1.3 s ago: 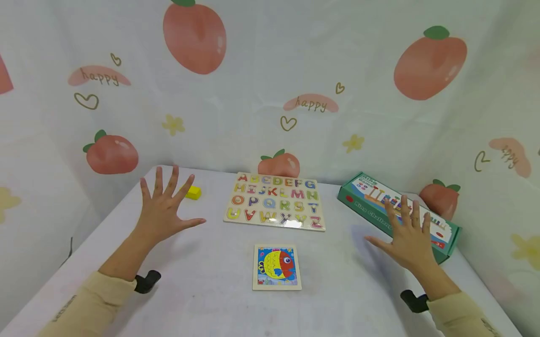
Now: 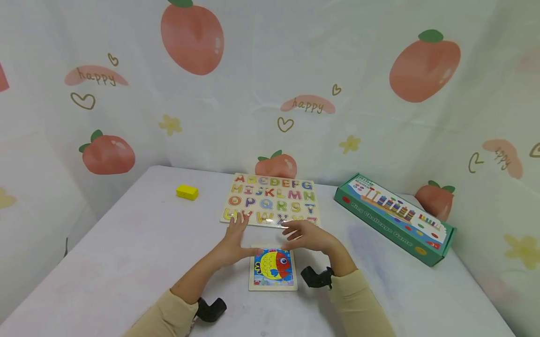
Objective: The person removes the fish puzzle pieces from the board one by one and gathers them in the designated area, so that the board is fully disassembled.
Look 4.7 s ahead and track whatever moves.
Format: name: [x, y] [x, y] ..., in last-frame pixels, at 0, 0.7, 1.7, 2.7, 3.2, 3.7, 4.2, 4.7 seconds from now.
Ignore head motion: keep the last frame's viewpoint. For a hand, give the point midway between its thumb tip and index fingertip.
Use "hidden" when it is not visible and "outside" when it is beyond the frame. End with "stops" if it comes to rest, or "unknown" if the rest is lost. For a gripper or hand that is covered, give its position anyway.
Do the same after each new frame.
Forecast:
left hand: [252, 235] [257, 251] [256, 255] [256, 253] [260, 264] [259, 267] [259, 256] unknown
right hand: [278, 237] [258, 254] [255, 256] [256, 256] [258, 257] [259, 255] [259, 256] [257, 252]

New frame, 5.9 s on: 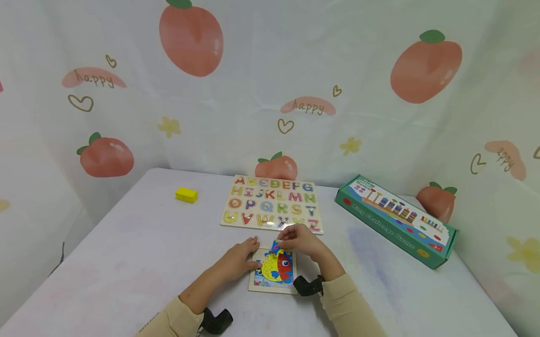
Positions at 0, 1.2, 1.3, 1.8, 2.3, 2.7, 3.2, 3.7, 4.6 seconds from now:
blue and yellow corner puzzle piece: [275, 248] [310, 251] stops
right hand: [276, 244] [307, 248] [307, 248] [294, 247] [275, 254] [272, 258] [273, 258] [273, 256] [275, 253]

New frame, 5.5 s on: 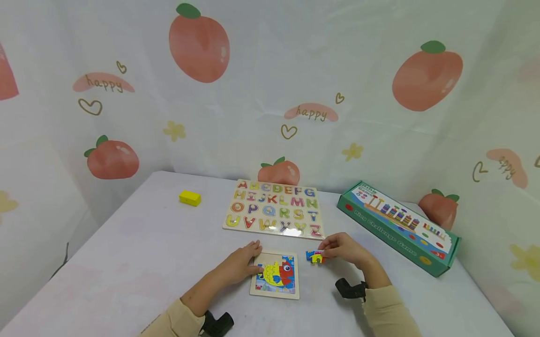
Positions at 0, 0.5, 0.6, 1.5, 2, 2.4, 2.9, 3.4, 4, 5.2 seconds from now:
yellow, red and blue edge puzzle piece: [317, 257] [328, 257] stops
right hand: [318, 254] [329, 256] [330, 256] [326, 252] [298, 256] [285, 260] [283, 265] [283, 265] [283, 266] [287, 257]

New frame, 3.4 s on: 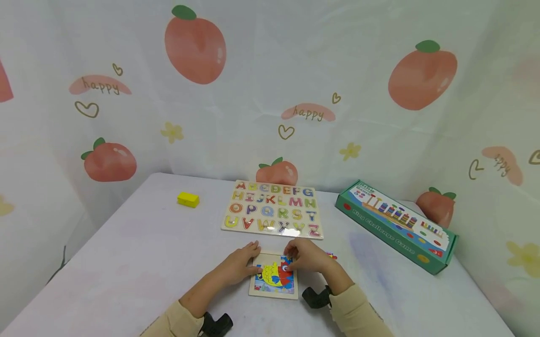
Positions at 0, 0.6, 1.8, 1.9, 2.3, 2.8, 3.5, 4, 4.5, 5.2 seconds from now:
blue and red corner puzzle piece: [287, 262] [287, 263] [288, 258] [288, 257] [301, 257] [325, 254] [345, 256] stops
right hand: [281, 265] [282, 266] [286, 257] [287, 256] [299, 253] [323, 251] [343, 252] [343, 256] [342, 255] [311, 253]

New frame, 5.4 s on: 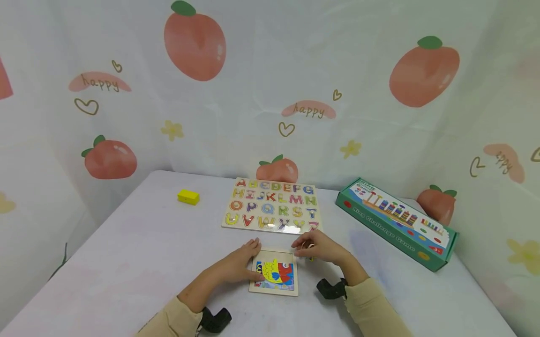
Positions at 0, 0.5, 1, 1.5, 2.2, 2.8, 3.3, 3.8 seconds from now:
yellow and black fish-tail puzzle piece: [263, 269] [263, 269] [264, 269] [263, 268] [265, 266] [284, 261] [307, 264] [312, 268]
right hand: [291, 254] [266, 264] [264, 268] [265, 268] [264, 264] [285, 257] [310, 262] [316, 267]

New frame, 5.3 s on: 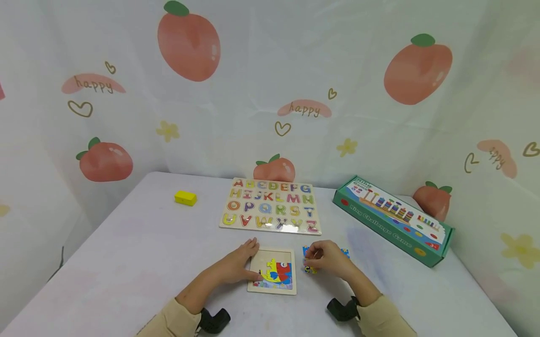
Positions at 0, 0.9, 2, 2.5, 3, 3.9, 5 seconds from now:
yellow fish-body puzzle piece with blue fin: [273, 270] [273, 269] [280, 261] [311, 267] [327, 267] [327, 268] [328, 273]
right hand: [302, 264] [271, 268] [279, 257] [310, 260] [328, 262] [325, 266] [290, 263]

